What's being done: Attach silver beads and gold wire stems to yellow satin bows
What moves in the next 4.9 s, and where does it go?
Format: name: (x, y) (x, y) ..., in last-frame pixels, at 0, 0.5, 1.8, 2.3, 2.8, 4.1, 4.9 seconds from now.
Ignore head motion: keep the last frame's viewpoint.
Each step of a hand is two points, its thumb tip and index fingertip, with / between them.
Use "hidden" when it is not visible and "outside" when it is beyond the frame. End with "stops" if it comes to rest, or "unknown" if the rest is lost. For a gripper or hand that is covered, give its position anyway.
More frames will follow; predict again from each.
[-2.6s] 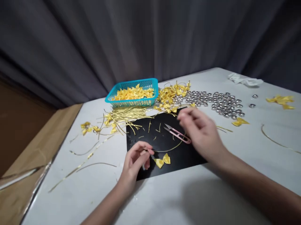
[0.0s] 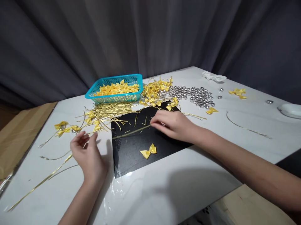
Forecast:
pink thread snips: (161, 124) (161, 124) (161, 124) (161, 124) (161, 124) (148, 133) (145, 139)
thin gold wire stem: (132, 132) (142, 137) (139, 140) (141, 141) (139, 139) (134, 134) (135, 135)
left hand: (100, 131)/(91, 130) (144, 138)/(145, 139) (143, 139)/(143, 145) (144, 139)/(144, 145) (144, 138)/(143, 144) (137, 134)/(138, 139) (139, 135)/(139, 140)
right hand: (153, 124)/(152, 127) (146, 134)/(145, 135) (157, 121)/(158, 124) (150, 136)/(150, 139) (159, 130)/(163, 125) (143, 132)/(153, 146) (141, 136)/(154, 149)

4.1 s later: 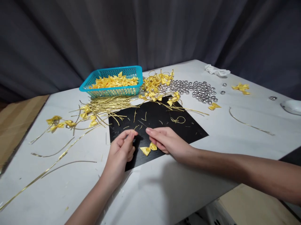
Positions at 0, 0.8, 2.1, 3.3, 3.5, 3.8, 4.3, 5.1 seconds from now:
pink thread snips: (149, 129) (145, 136) (145, 136) (145, 136) (148, 130) (153, 126) (159, 121) (159, 121)
thin gold wire stem: (133, 131) (135, 132) (135, 131) (136, 132) (136, 132) (135, 132) (138, 134) (142, 136)
left hand: (137, 131)/(137, 135) (139, 131)/(138, 137) (139, 132)/(139, 138) (139, 132)/(139, 138) (139, 132)/(139, 138) (139, 132)/(139, 138) (143, 134)/(142, 140) (142, 136)/(147, 140)
right hand: (143, 128)/(154, 143) (140, 132)/(155, 146) (140, 131)/(154, 146) (140, 131)/(154, 146) (142, 128)/(154, 143) (147, 131)/(158, 132) (146, 141)/(138, 132) (146, 134)/(147, 136)

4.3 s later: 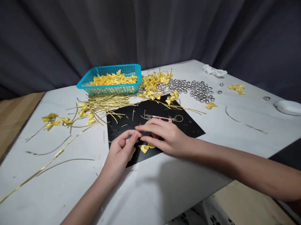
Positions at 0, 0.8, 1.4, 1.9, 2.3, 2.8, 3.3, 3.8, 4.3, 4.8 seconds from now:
thin gold wire stem: (137, 132) (141, 133) (138, 129) (140, 132) (140, 129) (138, 136) (141, 137) (140, 132) (134, 136) (134, 135)
left hand: (142, 132)/(140, 138) (141, 133)/(145, 137) (137, 129)/(142, 130) (141, 132)/(145, 136) (140, 130)/(144, 128) (146, 140)/(148, 143) (144, 140)/(147, 143) (139, 134)/(143, 131) (142, 137)/(142, 135) (141, 135)/(141, 136)
right hand: (144, 138)/(137, 130) (144, 131)/(146, 133) (146, 132)/(144, 133) (146, 130)/(144, 131) (147, 134)/(146, 135) (146, 133)/(146, 135) (147, 133)/(142, 134) (143, 135)/(143, 137) (144, 135)/(143, 135) (139, 135)/(137, 136)

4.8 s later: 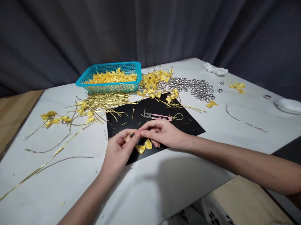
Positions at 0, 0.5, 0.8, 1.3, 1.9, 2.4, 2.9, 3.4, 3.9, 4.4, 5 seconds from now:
thin gold wire stem: (134, 133) (135, 133) (135, 133) (137, 133) (139, 130) stops
right hand: (139, 133)/(137, 134) (139, 135)/(137, 134) (137, 134)/(140, 133) (137, 137)/(142, 136) (139, 130)/(142, 133) (139, 133)/(141, 134) (141, 131)/(143, 132) (140, 130)/(142, 132) (140, 130)/(141, 131) (141, 129)/(141, 130) (145, 129)/(144, 131)

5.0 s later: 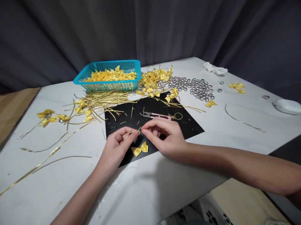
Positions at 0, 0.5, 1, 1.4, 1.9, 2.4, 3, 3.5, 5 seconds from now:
left hand: (141, 130)/(139, 136) (141, 130)/(139, 136) (141, 132)/(139, 137) (141, 133)/(138, 137) (139, 133)/(138, 137) (141, 134)/(139, 137) (140, 133)/(138, 136) (140, 132)/(138, 135) (134, 131)/(133, 138)
right hand: (143, 129)/(143, 130) (141, 131)/(140, 131) (138, 131)/(140, 133) (138, 128)/(139, 133) (140, 132)/(149, 133) (138, 131)/(142, 134) (139, 134)/(138, 135) (139, 130)/(140, 132) (142, 123)/(144, 126)

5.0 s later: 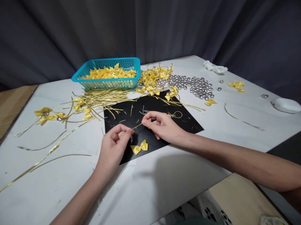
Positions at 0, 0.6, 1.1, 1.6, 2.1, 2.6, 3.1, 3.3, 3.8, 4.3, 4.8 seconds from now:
thin gold wire stem: (137, 126) (135, 130) (133, 129) (136, 129) (138, 125) (125, 157) (119, 156) (126, 143) (128, 137) (142, 120) (147, 125)
yellow satin bow: (140, 148) (140, 148) (140, 148) (140, 148) (140, 148) (140, 148) (140, 148) (140, 148) (140, 148) (140, 148) (140, 133)
left hand: (133, 129)/(132, 136) (135, 130)/(132, 137) (131, 129)/(131, 135) (133, 129)/(133, 136) (134, 128)/(134, 135) (115, 115)/(114, 125) (107, 118)/(104, 123) (107, 117)/(102, 123) (102, 114)/(102, 117) (117, 126)/(108, 114) (140, 137)/(143, 135)
right hand: (141, 121)/(144, 124) (139, 130)/(139, 129) (144, 121)/(146, 123) (142, 127)/(143, 128) (142, 124)/(143, 123) (128, 155)/(130, 153) (128, 166)/(134, 160) (138, 146)/(144, 144) (149, 140)/(147, 138) (174, 84)/(164, 92) (151, 110)/(150, 112)

